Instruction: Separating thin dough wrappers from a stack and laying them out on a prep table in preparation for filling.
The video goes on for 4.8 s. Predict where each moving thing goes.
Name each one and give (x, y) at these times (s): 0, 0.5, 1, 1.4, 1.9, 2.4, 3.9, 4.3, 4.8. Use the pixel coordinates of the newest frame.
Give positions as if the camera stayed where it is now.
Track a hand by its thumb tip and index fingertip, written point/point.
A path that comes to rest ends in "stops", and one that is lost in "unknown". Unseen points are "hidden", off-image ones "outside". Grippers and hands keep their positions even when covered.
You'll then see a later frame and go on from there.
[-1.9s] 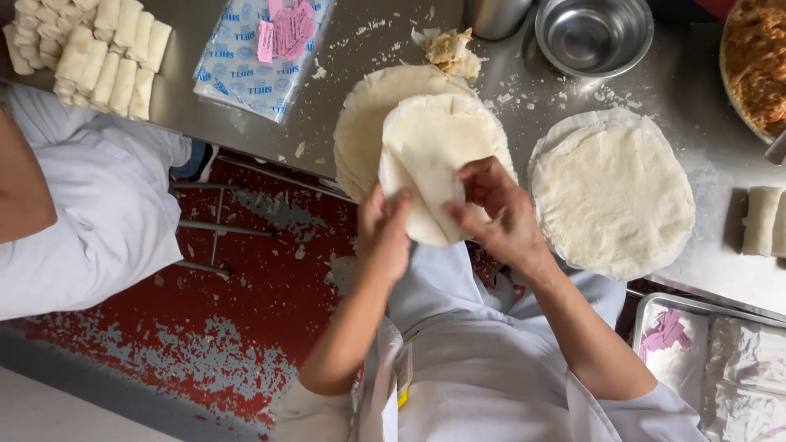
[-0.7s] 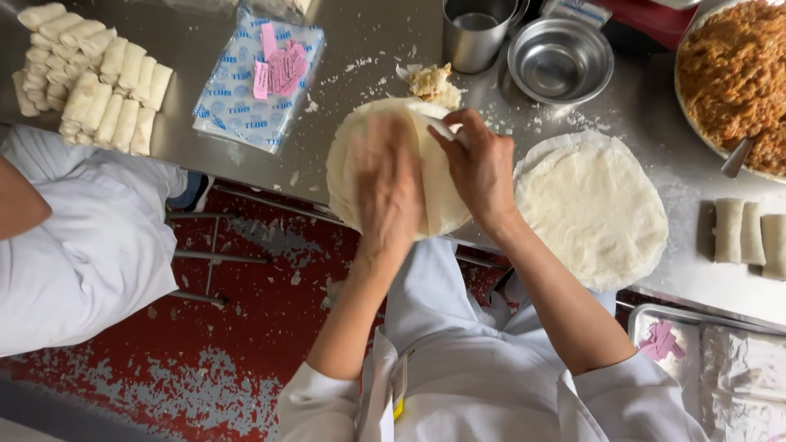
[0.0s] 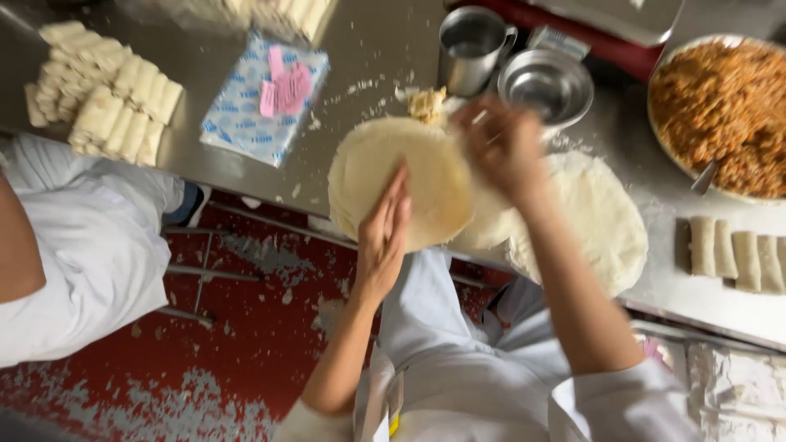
thin round dough wrapper: (489, 196) (443, 188) (441, 194) (428, 205) (442, 202) (532, 176) (579, 221) stops
thin round dough wrapper: hidden hidden hidden hidden hidden (427, 195) (426, 179) (435, 184) (435, 180)
left hand: (408, 204)/(407, 166) (425, 235)/(408, 219) (403, 226)/(395, 229) (418, 178)/(395, 151) (405, 176)/(392, 170) (398, 157)/(397, 152) (413, 241)/(401, 232) (424, 228)/(418, 226) (419, 228)/(422, 225)
right hand: (462, 121)/(453, 115) (408, 213)/(410, 217) (444, 193)/(439, 202) (437, 197)/(439, 174) (452, 180)/(466, 171) (581, 127)/(591, 152) (412, 229)/(412, 228) (424, 216)/(421, 228) (425, 234)/(425, 224)

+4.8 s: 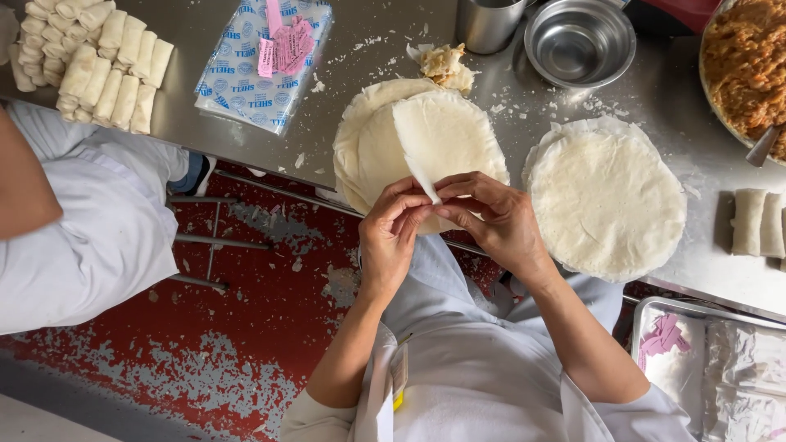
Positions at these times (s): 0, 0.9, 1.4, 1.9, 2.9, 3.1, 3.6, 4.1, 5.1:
thin round dough wrapper: (450, 150) (486, 147) (440, 166) (432, 161) (464, 190) (518, 195) (640, 191) (628, 190) (606, 187)
left hand: (431, 204)/(434, 201) (444, 202)/(436, 196) (433, 206)/(415, 197) (418, 159)/(395, 128) (446, 157)/(443, 137) (460, 145)/(459, 132) (614, 154)/(626, 114) (648, 233)/(654, 158) (624, 230)/(643, 183)
right hand: (438, 212)/(438, 200) (472, 205)/(464, 198) (452, 209)/(450, 214) (448, 187)/(445, 161) (468, 161)/(467, 159) (561, 169)/(561, 162) (684, 163)/(681, 164) unknown

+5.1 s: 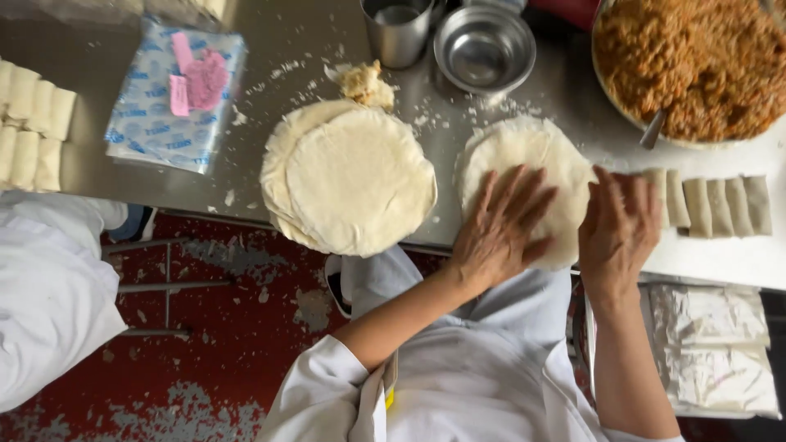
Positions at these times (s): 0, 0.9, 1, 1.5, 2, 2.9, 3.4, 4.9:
thin round dough wrapper: (528, 190) (457, 239) stops
thin round dough wrapper: (360, 179) (354, 166) (349, 161) (365, 159) (366, 182) (389, 180) (411, 126) (359, 167)
left hand: (548, 229)/(557, 183) (276, 263)/(282, 244) (298, 259)/(310, 237) (332, 217)/(324, 209) (346, 227)/(294, 188) (319, 216)/(302, 174) (273, 177)/(269, 152) (318, 226)/(320, 225)
right hand: (590, 183)/(590, 170) (341, 244)/(333, 240) (342, 219)/(338, 221) (348, 222)/(338, 208) (373, 215)/(368, 207) (373, 167)/(373, 164) (403, 120)/(431, 133) (332, 231)/(330, 221)

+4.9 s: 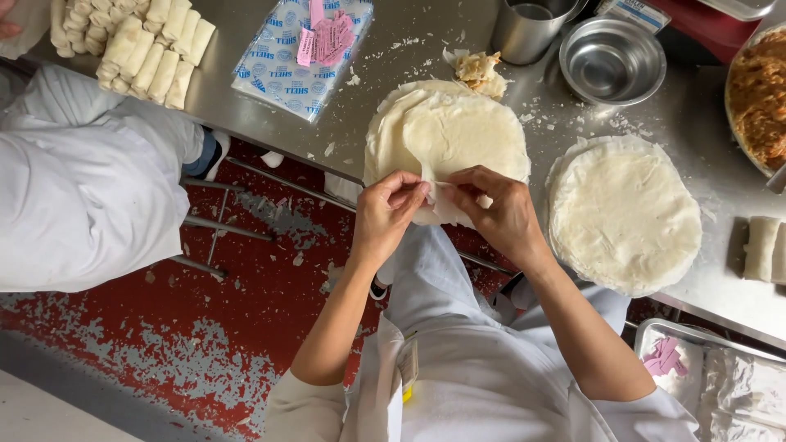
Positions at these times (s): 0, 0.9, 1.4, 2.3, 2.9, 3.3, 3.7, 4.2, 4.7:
thin round dough wrapper: (464, 147) (469, 157) (465, 149) (491, 176) (620, 162) (632, 189) (642, 211) (637, 204) (637, 204)
thin round dough wrapper: hidden hidden hidden hidden (483, 161) (484, 161) (483, 154) (475, 150) (482, 144)
left hand: (430, 188)/(428, 189) (419, 164)/(427, 147) (422, 159)/(429, 147) (435, 174)/(438, 164) (438, 142)/(430, 141) (439, 131)/(428, 129) (451, 155)/(430, 127) (420, 196)/(421, 186) (434, 185)/(441, 183)
right hand: (446, 195)/(444, 186) (441, 154)/(444, 144) (436, 153)/(431, 148) (500, 151)/(498, 155) (665, 134)/(657, 139) unknown

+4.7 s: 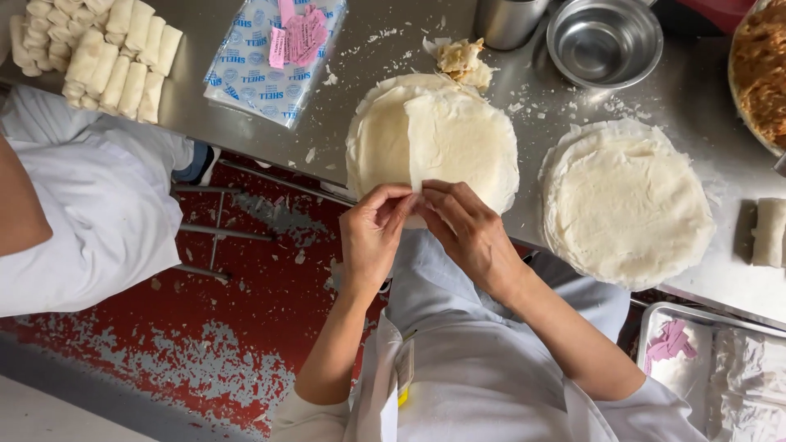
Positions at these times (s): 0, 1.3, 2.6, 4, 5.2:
thin round dough wrapper: (461, 150) (451, 168) outside (619, 206) (622, 216)
left hand: (414, 195)/(421, 192) (424, 158)/(421, 146) (679, 242)/(705, 186) (586, 242)/(611, 219) (361, 209)/(370, 178)
right hand: (422, 203)/(422, 201) (436, 176)/(448, 156) outside (640, 182)/(640, 161) (400, 202)/(396, 198)

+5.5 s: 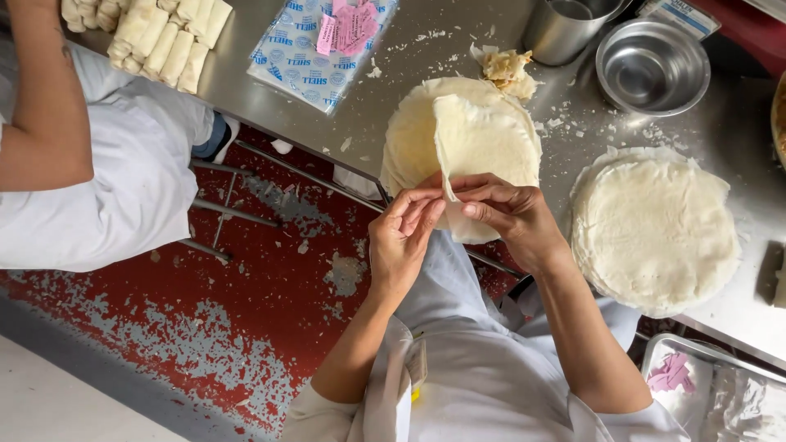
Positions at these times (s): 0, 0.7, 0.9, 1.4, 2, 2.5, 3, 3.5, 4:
thin round dough wrapper: (486, 157) (482, 158) (475, 156) (490, 181) (546, 145) (710, 104) (484, 154) (488, 156) (497, 160)
left hand: (442, 205)/(442, 190) (434, 204)/(430, 202) (428, 197)/(424, 196) (453, 191)/(442, 179) (424, 119)/(412, 107) (513, 174)/(515, 125) (432, 202)/(432, 184) (440, 182)/(442, 184) (448, 200)/(447, 204)
right hand: (457, 206)/(452, 200) (463, 196)/(458, 202) (458, 193)/(459, 192) (492, 194)/(492, 166) (567, 134)/(590, 134) outside/(768, 40) (459, 207)/(460, 185) (456, 217)/(462, 202) (486, 188)/(488, 189)

